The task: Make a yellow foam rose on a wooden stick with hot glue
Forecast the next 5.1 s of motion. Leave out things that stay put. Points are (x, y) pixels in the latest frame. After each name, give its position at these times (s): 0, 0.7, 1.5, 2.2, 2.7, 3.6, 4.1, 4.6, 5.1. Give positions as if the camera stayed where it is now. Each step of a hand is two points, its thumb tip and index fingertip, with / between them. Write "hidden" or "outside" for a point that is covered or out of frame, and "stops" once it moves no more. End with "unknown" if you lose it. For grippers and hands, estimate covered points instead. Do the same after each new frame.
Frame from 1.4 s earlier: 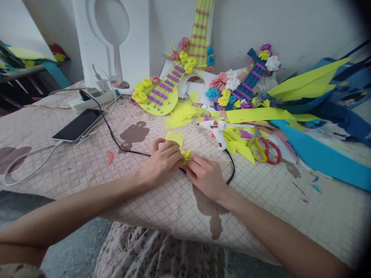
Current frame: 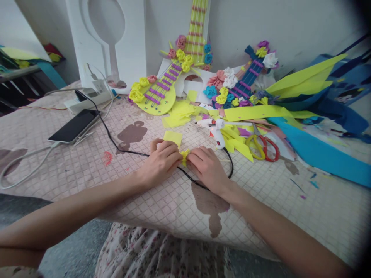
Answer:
thin wooden stick: hidden (190, 159) (196, 160) hidden hidden (200, 161) (211, 166) (213, 162) (266, 169)
right hand: (188, 161)/(187, 164) (189, 161)/(190, 166) (190, 162)/(191, 163) (187, 163)/(188, 166) (187, 163)/(186, 166) (198, 163)/(199, 163) (226, 169)/(225, 171) (232, 165)/(229, 166) (277, 180)/(277, 180)

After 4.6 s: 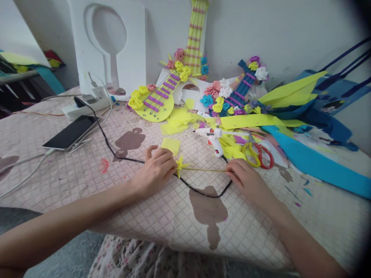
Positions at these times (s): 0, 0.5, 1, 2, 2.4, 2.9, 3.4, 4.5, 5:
thin wooden stick: (210, 170) (262, 178) (256, 177) (246, 175) stops
white hot glue gun: (213, 137) (213, 137) (213, 137) (222, 161) (214, 163) (212, 163) (214, 165) (220, 164) (225, 144)
left hand: (177, 167)/(176, 170) (178, 167)/(177, 170) (179, 166)/(179, 169) (178, 166)/(180, 169) (178, 165)/(180, 169) (180, 167)/(180, 169) (181, 167)/(181, 169) (178, 167)/(180, 162) (177, 167)/(180, 161)
right hand: (229, 172)/(227, 174) (273, 188)/(273, 187) (240, 162)/(241, 157) (221, 178)/(218, 176) (216, 180)/(219, 183) (215, 179)/(219, 184) (215, 182)/(215, 184) (219, 180)/(216, 180) (224, 155)/(228, 162)

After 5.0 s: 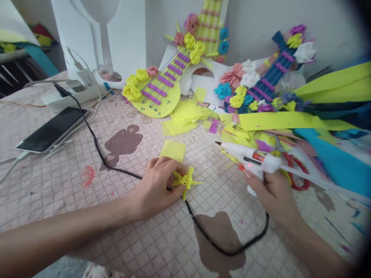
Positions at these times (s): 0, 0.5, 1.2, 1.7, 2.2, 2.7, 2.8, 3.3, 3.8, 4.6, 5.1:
white hot glue gun: (252, 161) (237, 150) stops
left hand: (180, 184)/(185, 177) (179, 183)/(184, 174) (180, 183)/(185, 174) (181, 182)/(185, 172) (181, 179)/(185, 172) (183, 184)/(186, 173) (180, 185)/(185, 173) (178, 183)/(186, 173) (176, 175)/(180, 164) (176, 161)/(181, 161) (178, 176)/(173, 174)
right hand: (246, 173)/(250, 182) (248, 162)/(249, 160) (203, 200)/(189, 189) (201, 200)/(189, 189) (201, 200)/(188, 188) (201, 201)/(188, 188) (201, 201)/(188, 188) (208, 201)/(196, 191) (221, 197)/(209, 191) (224, 204)/(218, 203) (260, 180)/(260, 180)

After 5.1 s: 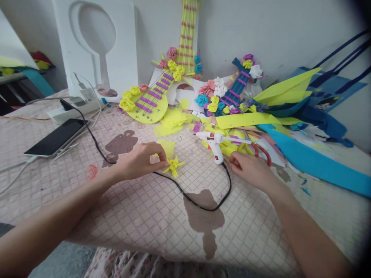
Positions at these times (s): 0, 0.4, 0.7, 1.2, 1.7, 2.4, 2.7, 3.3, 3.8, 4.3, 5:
thin wooden stick: (247, 172) (251, 169) (219, 171) (184, 174) (184, 172) (189, 174) (190, 175) (190, 176) (193, 174) stops
left hand: (168, 164)/(165, 163) (169, 174)/(165, 171) (168, 171)/(165, 172) (168, 173)/(166, 171) (163, 168)/(165, 169) (179, 176)/(182, 176) (179, 177)/(179, 178) (178, 175)/(178, 173) (176, 176)/(178, 171) (176, 175)/(176, 174) (176, 175)/(176, 175)
right hand: (234, 165)/(235, 165) (260, 177)/(251, 172) (224, 174)/(218, 174) (182, 178)/(182, 177) (186, 176)/(187, 180) (186, 177)/(187, 181) (187, 178)/(187, 181) (183, 178)/(185, 180) (187, 176)/(189, 177) (189, 175)/(190, 177) (193, 177)/(193, 178)

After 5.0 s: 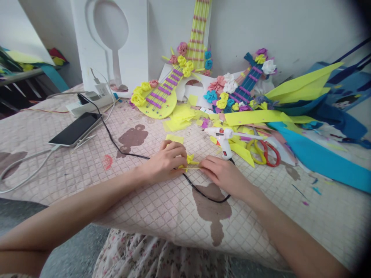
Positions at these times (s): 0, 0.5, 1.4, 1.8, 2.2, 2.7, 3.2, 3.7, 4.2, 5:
thin wooden stick: (201, 166) (202, 170) (212, 169) (215, 170) (218, 170) (220, 172) stops
right hand: (202, 170)/(201, 171) (205, 170)/(203, 173) (193, 170)/(191, 169) (190, 169)/(189, 169) (191, 169)/(189, 170) (192, 169)/(190, 170) stops

